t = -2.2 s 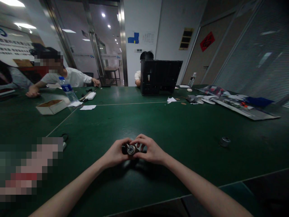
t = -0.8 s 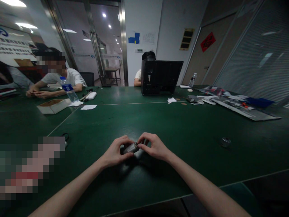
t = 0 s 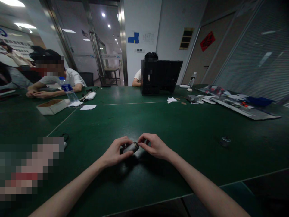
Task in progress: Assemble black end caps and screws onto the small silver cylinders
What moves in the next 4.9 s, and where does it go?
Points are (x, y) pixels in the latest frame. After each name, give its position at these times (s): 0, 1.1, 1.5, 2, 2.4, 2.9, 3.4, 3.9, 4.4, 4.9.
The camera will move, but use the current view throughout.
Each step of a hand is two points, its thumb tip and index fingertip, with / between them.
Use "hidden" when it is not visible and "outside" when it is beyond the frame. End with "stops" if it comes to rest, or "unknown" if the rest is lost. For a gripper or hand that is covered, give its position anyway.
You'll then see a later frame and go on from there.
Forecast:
larger silver cylinder: (131, 148) (133, 151) (133, 151) (133, 151) (133, 149) (139, 139) (176, 151) (241, 155) (248, 155) (248, 155)
left hand: (134, 152)/(134, 148) (133, 156)/(136, 147) (131, 157)/(135, 147) (131, 157)/(134, 148) (132, 156)/(135, 147) (133, 158)/(135, 148) stops
right hand: (140, 145)/(139, 145) (146, 153)/(141, 152) (150, 148)/(148, 145) (145, 147)/(142, 144) (135, 155)/(132, 145) (139, 143)/(139, 135) (177, 156)/(176, 148) (238, 154)/(245, 154) (199, 147)/(199, 138) (141, 154)/(141, 149)

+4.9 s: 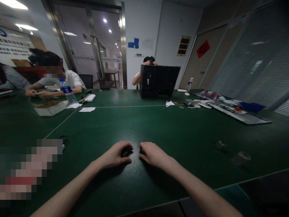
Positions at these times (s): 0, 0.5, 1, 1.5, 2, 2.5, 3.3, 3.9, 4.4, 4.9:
tiny metal screw: (140, 154) (137, 153) (136, 153) (135, 153) (135, 154) (136, 155) (144, 162) (250, 151) (244, 151) (243, 152)
right hand: (141, 156)/(140, 152) (138, 157)/(136, 155) (138, 154)/(136, 154) (136, 154)/(136, 152) (138, 157)/(135, 154) (138, 159)/(135, 155) (146, 165)/(143, 164) (254, 154)/(253, 152) (248, 154)/(249, 154) (246, 153)/(247, 153)

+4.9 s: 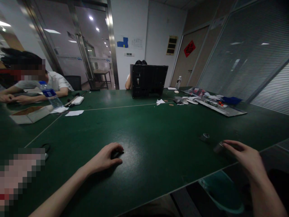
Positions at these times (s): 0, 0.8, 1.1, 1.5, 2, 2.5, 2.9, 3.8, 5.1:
smaller silver cylinder: (205, 137) (188, 130) (146, 148) (125, 163) (124, 163) (124, 162) (124, 164) (126, 158) (126, 158)
left hand: (122, 160)/(123, 152) (122, 161)/(123, 152) (122, 161)/(123, 153) (123, 164)/(123, 155) (122, 168)/(124, 156) (123, 169)/(126, 160) (123, 170)/(125, 160) (124, 165)/(124, 161) (124, 166)/(123, 159)
right hand: (225, 144)/(226, 144) (187, 134)/(186, 128) (148, 153)/(141, 142) (130, 170)/(120, 158) (125, 171)/(120, 153) (124, 175)/(120, 157) (124, 175)/(121, 158) (128, 169)/(122, 155) (131, 164)/(127, 151)

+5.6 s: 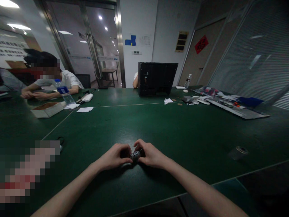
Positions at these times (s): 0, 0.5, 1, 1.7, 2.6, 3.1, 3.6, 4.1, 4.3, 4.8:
left hand: (132, 161)/(130, 157) (132, 161)/(132, 154) (132, 164)/(133, 153) (134, 161)/(135, 153) (132, 157)/(133, 152) (133, 161)/(133, 153) (133, 160)/(134, 153) (133, 159)/(133, 152) (132, 158)/(133, 152) (132, 156)/(132, 151)

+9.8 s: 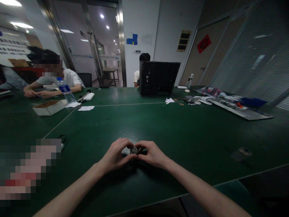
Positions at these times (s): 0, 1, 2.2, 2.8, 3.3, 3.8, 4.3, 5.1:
smaller silver cylinder: (134, 151) (129, 145) (132, 148) (134, 149) (133, 146) (132, 149) stops
left hand: (134, 155)/(133, 150) (127, 146)/(126, 144) (132, 152)/(132, 146) (134, 154)/(134, 148) (129, 152)/(131, 146) (131, 155)/(132, 149) (132, 158)/(134, 152) (133, 156)/(134, 152)
right hand: (136, 157)/(133, 150) (133, 152)/(131, 151) (134, 156)/(133, 152) (135, 156)/(133, 153) (139, 146)/(137, 145) (137, 148)/(135, 147) (136, 151)/(134, 151) (134, 155)/(132, 150)

